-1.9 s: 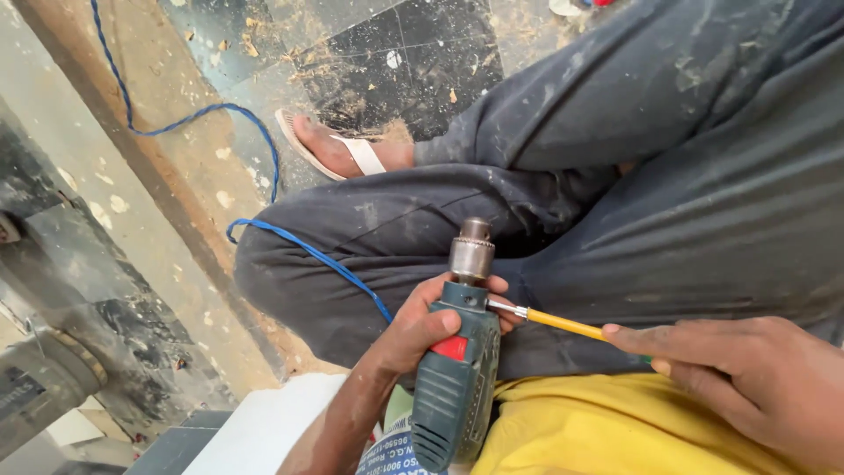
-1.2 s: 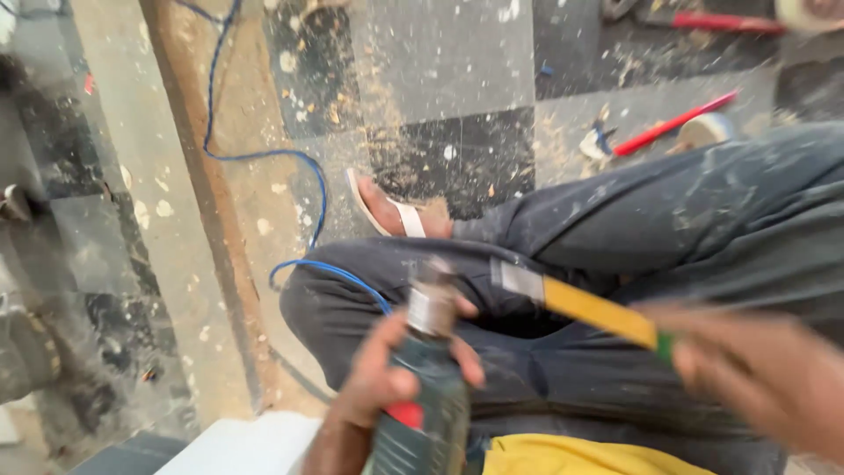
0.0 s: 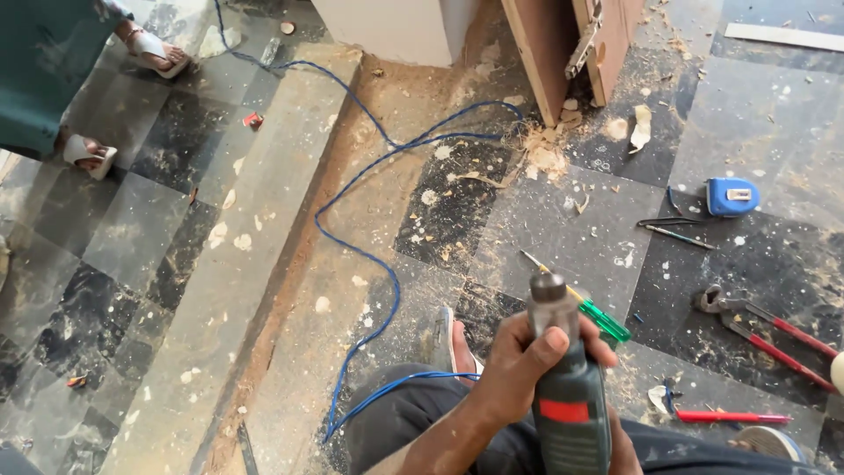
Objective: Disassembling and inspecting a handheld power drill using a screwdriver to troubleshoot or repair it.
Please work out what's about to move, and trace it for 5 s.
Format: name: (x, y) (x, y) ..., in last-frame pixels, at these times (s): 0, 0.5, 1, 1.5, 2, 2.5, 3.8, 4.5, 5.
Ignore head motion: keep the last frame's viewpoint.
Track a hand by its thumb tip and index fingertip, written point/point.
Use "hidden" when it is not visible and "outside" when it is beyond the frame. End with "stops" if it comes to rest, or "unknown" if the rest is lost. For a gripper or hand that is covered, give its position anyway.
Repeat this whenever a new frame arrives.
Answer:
dark teal corded power drill: (567, 396) (560, 416) (573, 418) (551, 393) (544, 388) (546, 381) (604, 392) (596, 391) (599, 412)
left hand: (562, 339)/(585, 347) (592, 376)/(596, 385) (595, 395)/(594, 410) (508, 302)/(524, 316) (498, 288)/(505, 308) (496, 286)/(509, 302) (598, 401)/(596, 322) (616, 396)/(590, 324) (575, 371)/(603, 337)

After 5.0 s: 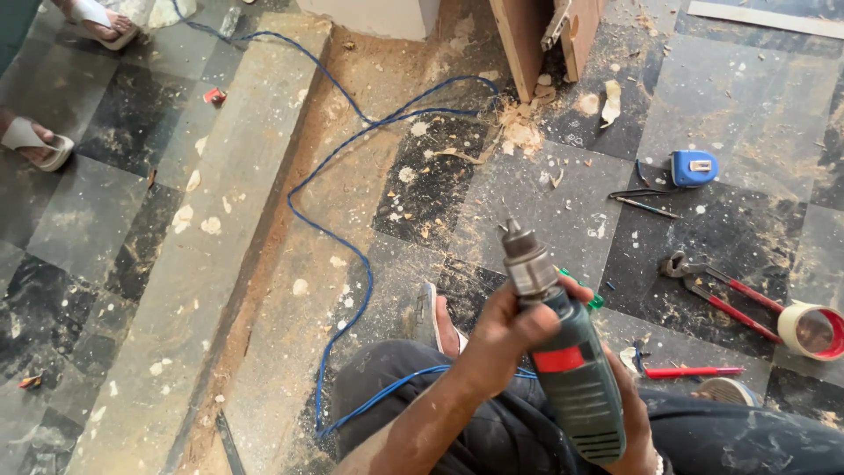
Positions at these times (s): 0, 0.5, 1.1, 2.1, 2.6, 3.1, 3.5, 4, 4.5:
dark teal corded power drill: (567, 359) (558, 372) (568, 386) (566, 386) (541, 379) (536, 377) (542, 377) (558, 356) (579, 330)
left hand: (549, 315)/(572, 287) (511, 308)/(578, 308) (510, 335)/(583, 335) (507, 332)/(582, 328) (456, 324)/(552, 313) (453, 316)/(544, 314) (468, 326)/(552, 313) (492, 304)/(555, 255) (544, 284)/(537, 271)

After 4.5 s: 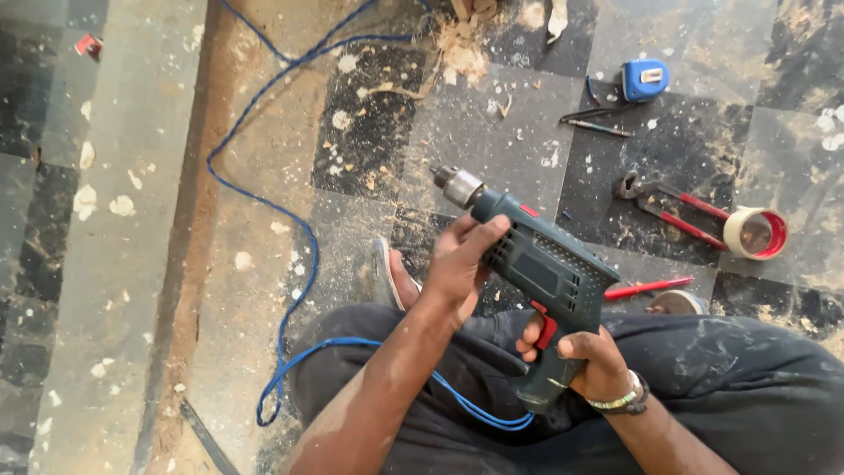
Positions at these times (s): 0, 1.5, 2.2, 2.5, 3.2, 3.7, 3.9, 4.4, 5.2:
dark teal corded power drill: (541, 270) (539, 259) (544, 260) (547, 263) (546, 265) (548, 266) (547, 268) (544, 274) (513, 311)
left hand: (502, 228)/(494, 213) (547, 260)/(518, 219) (561, 281)/(528, 225) (565, 294)/(530, 225) (565, 298)/(535, 231) (566, 302)/(540, 236) (567, 302)/(544, 241) (542, 302)/(539, 248) (462, 236)/(491, 220)
right hand: (566, 343)/(536, 305) (545, 325)/(540, 307) (545, 330)/(540, 307) (543, 332)/(541, 312) (544, 334)/(543, 317) (538, 333)/(542, 311) (540, 333)/(542, 313) (530, 337)/(541, 307) (507, 387)/(536, 290)

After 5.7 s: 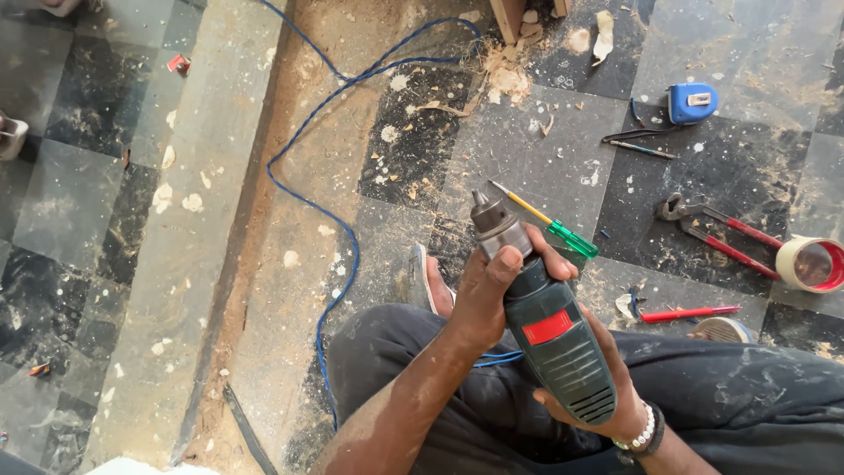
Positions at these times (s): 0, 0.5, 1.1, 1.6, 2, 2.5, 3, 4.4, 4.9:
dark teal corded power drill: (553, 330) (502, 360) (495, 360) (499, 338) (500, 340) (497, 344) (496, 358) (566, 293) (599, 319)
left hand: (506, 254)/(543, 249) (452, 286)/(500, 299) (473, 265)/(525, 304) (461, 227)/(529, 251) (467, 234)/(527, 254) (469, 240)/(526, 262) (453, 252)/(539, 271) (584, 378)/(536, 271) unknown
right hand: (540, 396)/(584, 311) (568, 443)/(547, 328) (533, 409)/(510, 372) (500, 435)/(503, 364) (501, 437)/(503, 362) (503, 439)/(505, 371) (503, 444)/(509, 385) (539, 459)/(531, 369) unknown

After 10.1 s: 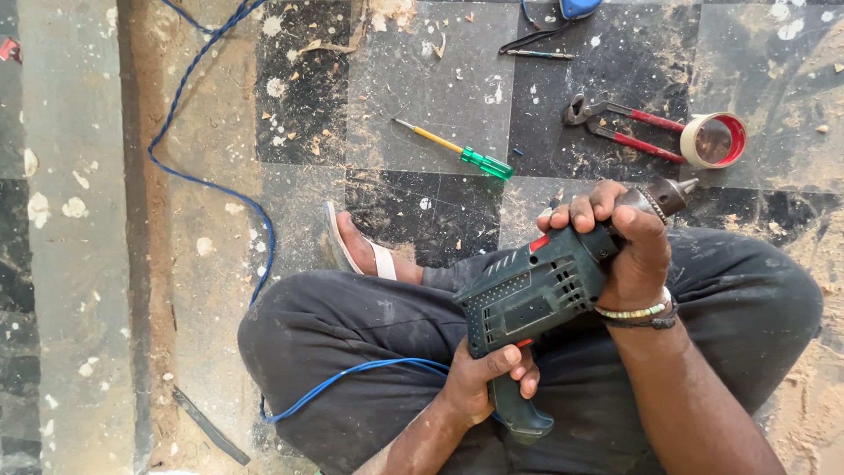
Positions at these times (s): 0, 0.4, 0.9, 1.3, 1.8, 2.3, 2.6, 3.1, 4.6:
dark teal corded power drill: (541, 288) (541, 286) (542, 284) (544, 284) (547, 290) (545, 288) (539, 277) (549, 296) (696, 227)
left hand: (514, 351)/(525, 339) (514, 352)/(526, 339) (513, 351)/(526, 339) (512, 348)/(525, 340) (535, 365)/(540, 346) (536, 351)/(536, 329) (530, 353)/(534, 326) (514, 347)/(492, 297) unknown
right hand: (623, 213)/(605, 221) (625, 214)/(606, 223) (631, 216)/(605, 219) (622, 216)/(605, 220) (616, 212)/(594, 211) (620, 222)/(591, 215) (616, 214)/(565, 187) (574, 275)/(534, 226) (712, 311)/(653, 163)

